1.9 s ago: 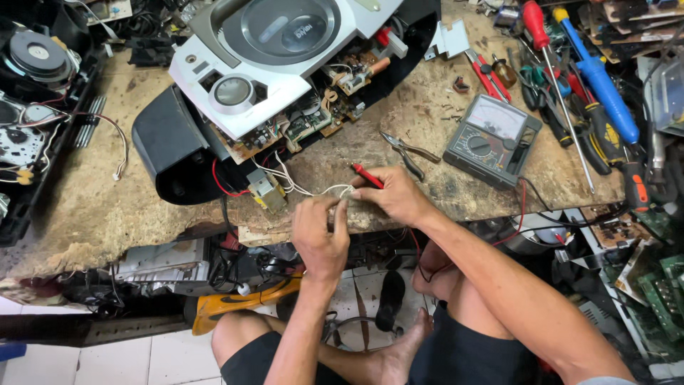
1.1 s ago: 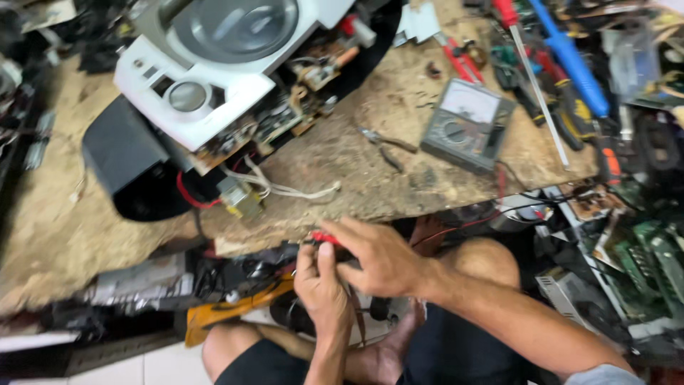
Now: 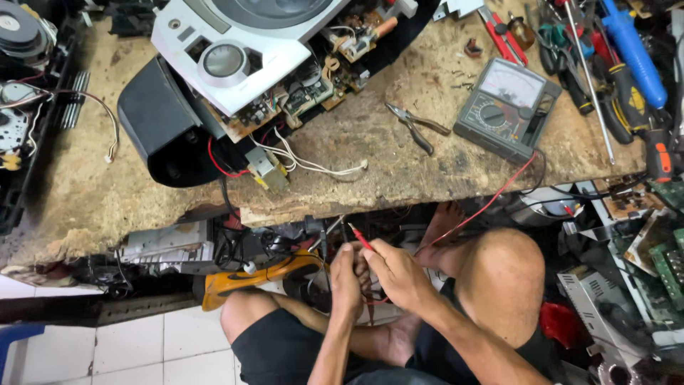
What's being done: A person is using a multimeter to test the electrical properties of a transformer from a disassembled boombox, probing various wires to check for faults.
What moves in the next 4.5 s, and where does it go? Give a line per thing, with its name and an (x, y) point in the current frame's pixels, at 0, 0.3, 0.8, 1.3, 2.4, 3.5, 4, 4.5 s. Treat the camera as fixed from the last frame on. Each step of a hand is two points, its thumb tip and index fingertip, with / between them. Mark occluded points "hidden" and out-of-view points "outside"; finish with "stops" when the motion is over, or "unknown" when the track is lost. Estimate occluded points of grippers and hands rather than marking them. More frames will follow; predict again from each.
red multimeter probe: (362, 240) (357, 228) (358, 238) (355, 239) (354, 240) (353, 237) (351, 235) (383, 266)
black multimeter probe: (346, 235) (341, 229) (326, 241) (322, 241) (324, 245) (320, 239) (319, 237) (357, 257)
left hand: (348, 245)/(368, 251) (344, 236)/(356, 246) (348, 237)/(357, 233) (344, 237)/(355, 243) (347, 235)/(354, 239) (338, 235)/(345, 245) (338, 234)/(346, 237) (363, 269)/(367, 235)
right hand: (367, 253)/(370, 264) (355, 240)/(358, 253) (347, 235)/(355, 246) (344, 234)/(351, 249) (342, 239)/(350, 244) (341, 233)/(349, 242) (338, 232)/(351, 239) (377, 279)/(388, 280)

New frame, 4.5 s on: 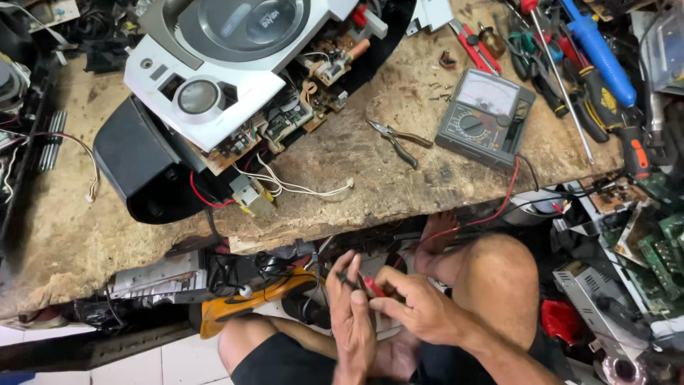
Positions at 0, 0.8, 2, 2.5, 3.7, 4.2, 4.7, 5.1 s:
red multimeter probe: (375, 288) (354, 231) (410, 207) (419, 178) (381, 173) (376, 188) stops
black multimeter probe: (348, 281) (382, 236) (424, 185) (428, 155) (400, 150) (388, 168) stops
left hand: (355, 294)/(357, 258) (322, 219)/(335, 210) (377, 213)/(380, 206) (355, 202)/(343, 173) (347, 186)/(345, 174) stops
right hand: (370, 302)/(381, 302) (378, 220)/(368, 228) (426, 217)/(425, 199) (408, 183)/(405, 176) (363, 178)/(357, 169) (358, 191)/(352, 184) stops

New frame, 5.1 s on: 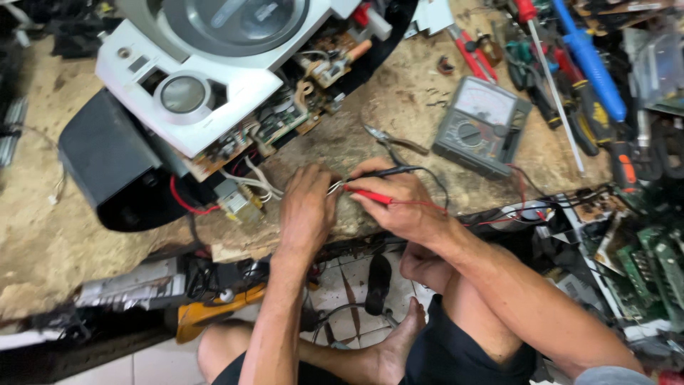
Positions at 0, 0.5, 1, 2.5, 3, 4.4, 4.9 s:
red multimeter probe: (370, 195) (367, 193) (369, 184) (388, 192) (376, 193) (372, 185) (372, 184)
black multimeter probe: (387, 171) (373, 166) (375, 156) (401, 168) (392, 170) (386, 157) (385, 156)
left hand: (342, 190)/(338, 182) (338, 192)/(338, 183) (340, 192)/(341, 175) (339, 190)/(344, 171) (339, 191)/(343, 170) (330, 202)/(330, 199) (311, 217)/(313, 210)
right hand: (352, 195)/(347, 188) (353, 192)/(350, 188) (353, 188)/(347, 185) (367, 192)/(361, 186) (357, 193)/(353, 190) (353, 190)/(348, 186) (353, 189)/(349, 185)

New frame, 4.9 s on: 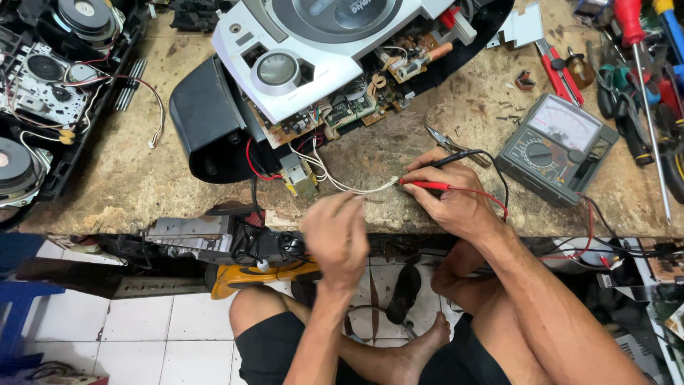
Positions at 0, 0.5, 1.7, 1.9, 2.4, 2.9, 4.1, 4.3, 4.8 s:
left hand: (362, 203)/(365, 197) (307, 182)/(290, 166) (307, 205)/(283, 195) (295, 184)/(275, 157) (291, 174)/(286, 161) (290, 164)/(283, 173) (300, 167)/(289, 154) (339, 185)/(338, 175) (397, 186)/(404, 175)

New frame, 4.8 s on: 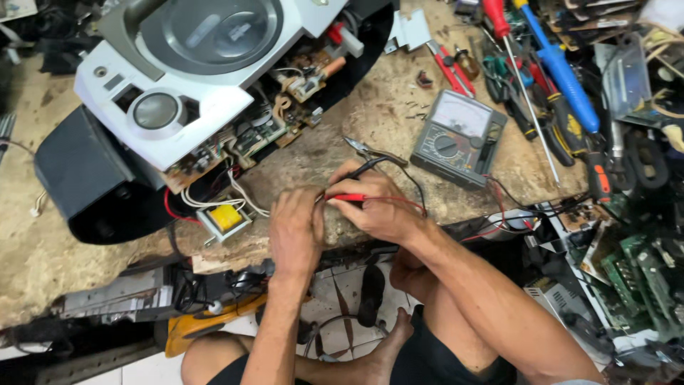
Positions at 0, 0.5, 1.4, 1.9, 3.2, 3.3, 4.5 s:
red multimeter probe: (347, 197) (346, 203) (352, 203) (345, 199) (504, 134) stops
black multimeter probe: (357, 171) (356, 176) (371, 171) (358, 173) (542, 134) (539, 139) (535, 137)
white transformer wires with connector: (320, 197) (317, 200) (324, 194) (332, 186) stops
left hand: (322, 203)/(325, 191) (322, 207)/(324, 197) (447, 152)/(448, 144) (431, 105)/(444, 97) (408, 186)/(402, 182) (446, 163)/(436, 146) (444, 156)/(446, 145)
right hand: (332, 202)/(328, 197) (330, 205)/(324, 200) (337, 205)/(335, 204) (333, 203)/(327, 198) (472, 122)/(474, 120) (486, 120)/(486, 120) (485, 121)/(487, 118)

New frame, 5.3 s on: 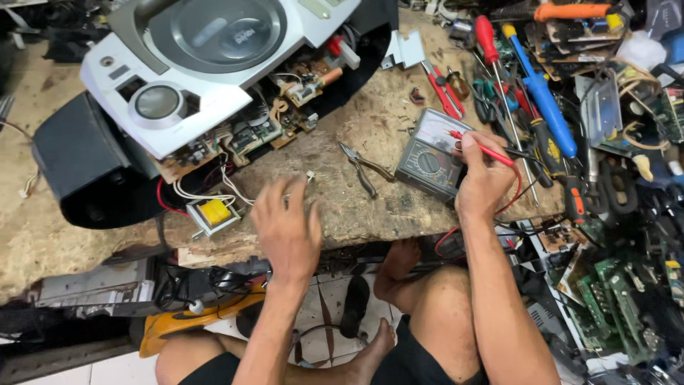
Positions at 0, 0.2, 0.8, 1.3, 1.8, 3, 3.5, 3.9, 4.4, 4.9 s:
red multimeter probe: (486, 150) (480, 153) (355, 195) (348, 195) (346, 195) (354, 194) (349, 194) (346, 194) (345, 193) (355, 191)
black multimeter probe: (516, 153) (511, 152) (372, 174) (364, 175) (364, 174) (368, 173) (368, 173) (362, 173) (359, 172) (375, 170)
white transformer wires with connector: (310, 176) (253, 206) (295, 188) (277, 190) (275, 189) (320, 178) (289, 184) (289, 181) (319, 177) (315, 178)
left hand: (316, 199)/(306, 183) (321, 186)/(312, 169) (315, 196)/(318, 187) stops
right hand: (466, 136)/(469, 133) (453, 139)/(456, 136) (335, 197)/(331, 190) (329, 195)/(324, 188) (328, 195)/(323, 188) (336, 192)/(329, 186) (330, 194)/(325, 189) (327, 195)/(321, 189) (329, 194)/(324, 188) (336, 190)/(330, 184)

